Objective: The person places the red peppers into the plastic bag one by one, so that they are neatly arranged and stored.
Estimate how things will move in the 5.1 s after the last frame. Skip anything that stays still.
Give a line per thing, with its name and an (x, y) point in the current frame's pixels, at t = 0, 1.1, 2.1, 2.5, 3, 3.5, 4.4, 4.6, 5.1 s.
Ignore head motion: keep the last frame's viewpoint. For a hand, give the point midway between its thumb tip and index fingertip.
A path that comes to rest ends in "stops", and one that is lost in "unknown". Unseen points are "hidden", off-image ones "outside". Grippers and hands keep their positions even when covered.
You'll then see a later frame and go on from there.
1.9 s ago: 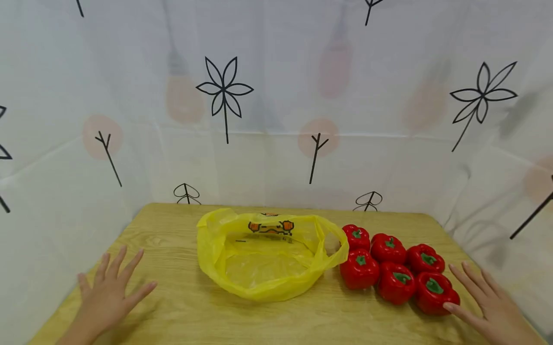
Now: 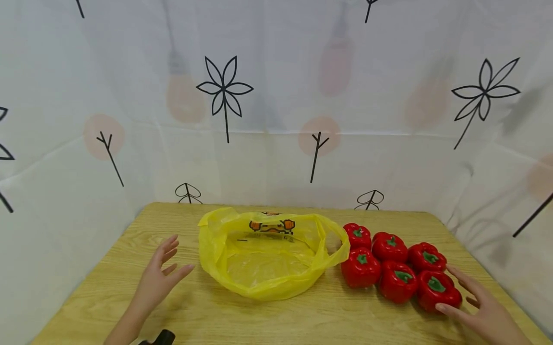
red bell pepper: (438, 291) (438, 291) (441, 291) (446, 287) (443, 282) (436, 276) (420, 269) (416, 268) (406, 266)
left hand: (191, 248) (210, 251) stops
right hand: (452, 281) (444, 284) (448, 284) (455, 276) (452, 269) (444, 265) (426, 257) (423, 257) (413, 256)

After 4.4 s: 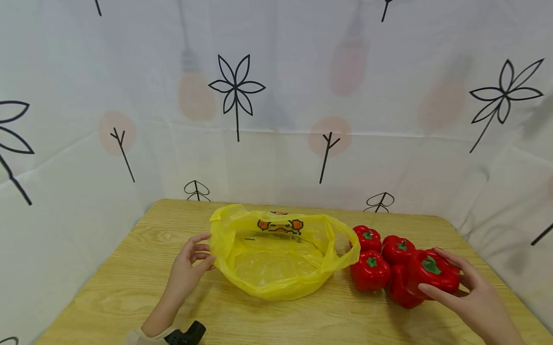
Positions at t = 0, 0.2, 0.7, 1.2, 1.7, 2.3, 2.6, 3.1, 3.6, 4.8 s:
red bell pepper: (432, 275) (428, 274) (417, 271) (406, 267) (397, 265) (381, 263) (370, 261) (354, 257) (338, 252) (308, 241)
right hand: (439, 263) (435, 262) (425, 261) (415, 260) (405, 256) (389, 253) (377, 250) (361, 248) (344, 245) (313, 234)

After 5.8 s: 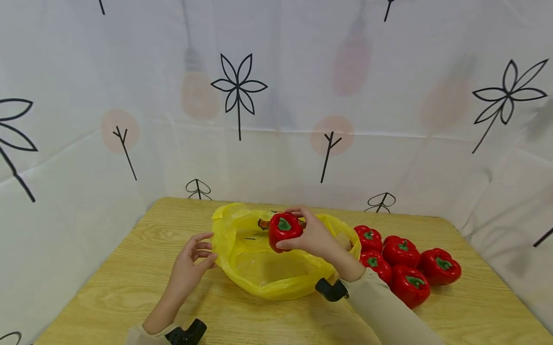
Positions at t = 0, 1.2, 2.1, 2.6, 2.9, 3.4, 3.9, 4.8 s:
red bell pepper: (285, 232) (258, 219) (254, 232) (252, 238) stops
right hand: (289, 227) (262, 215) (256, 227) (255, 233) (254, 234) (257, 230) (260, 225) (273, 220)

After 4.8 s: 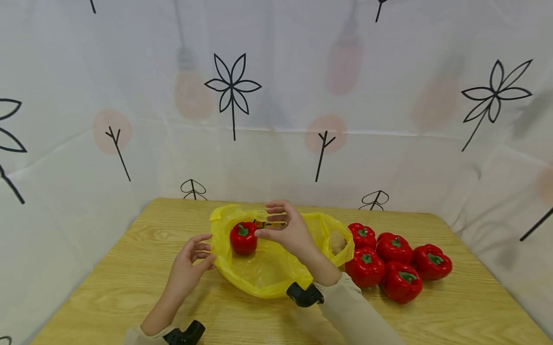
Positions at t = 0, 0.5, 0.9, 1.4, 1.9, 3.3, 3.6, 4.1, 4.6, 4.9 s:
right hand: (269, 219) (281, 222) (294, 228) (311, 234) (323, 236) (351, 244) (356, 244) (366, 246) (378, 249) (386, 252)

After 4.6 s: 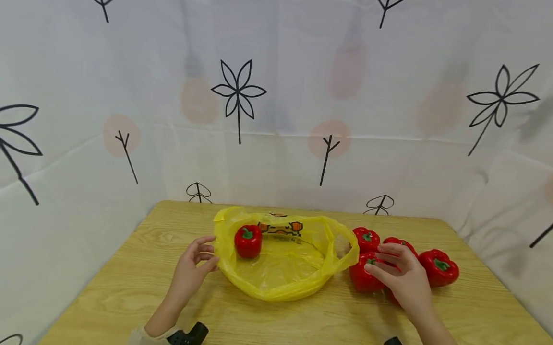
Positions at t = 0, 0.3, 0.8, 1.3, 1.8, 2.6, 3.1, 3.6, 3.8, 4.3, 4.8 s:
right hand: (383, 253) (391, 256) (405, 264) (420, 269) (422, 273) (419, 279) (418, 278) (419, 277) (420, 277) (423, 275) (427, 270)

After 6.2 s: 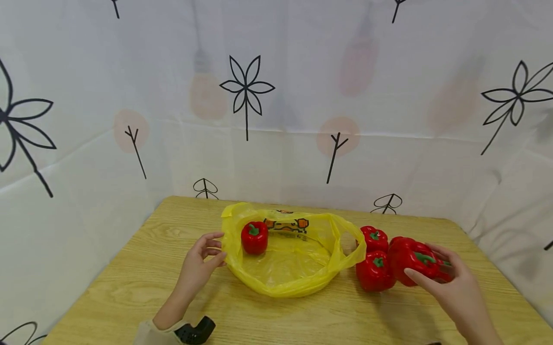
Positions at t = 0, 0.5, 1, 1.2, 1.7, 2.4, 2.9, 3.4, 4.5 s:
red bell pepper: (416, 264) (401, 256) (388, 253) (382, 251) (368, 248) (348, 243) (333, 242) (318, 239) (292, 227)
right hand: (429, 256) (415, 251) (402, 245) (395, 244) (381, 240) (360, 237) (343, 235) (327, 234) (298, 221)

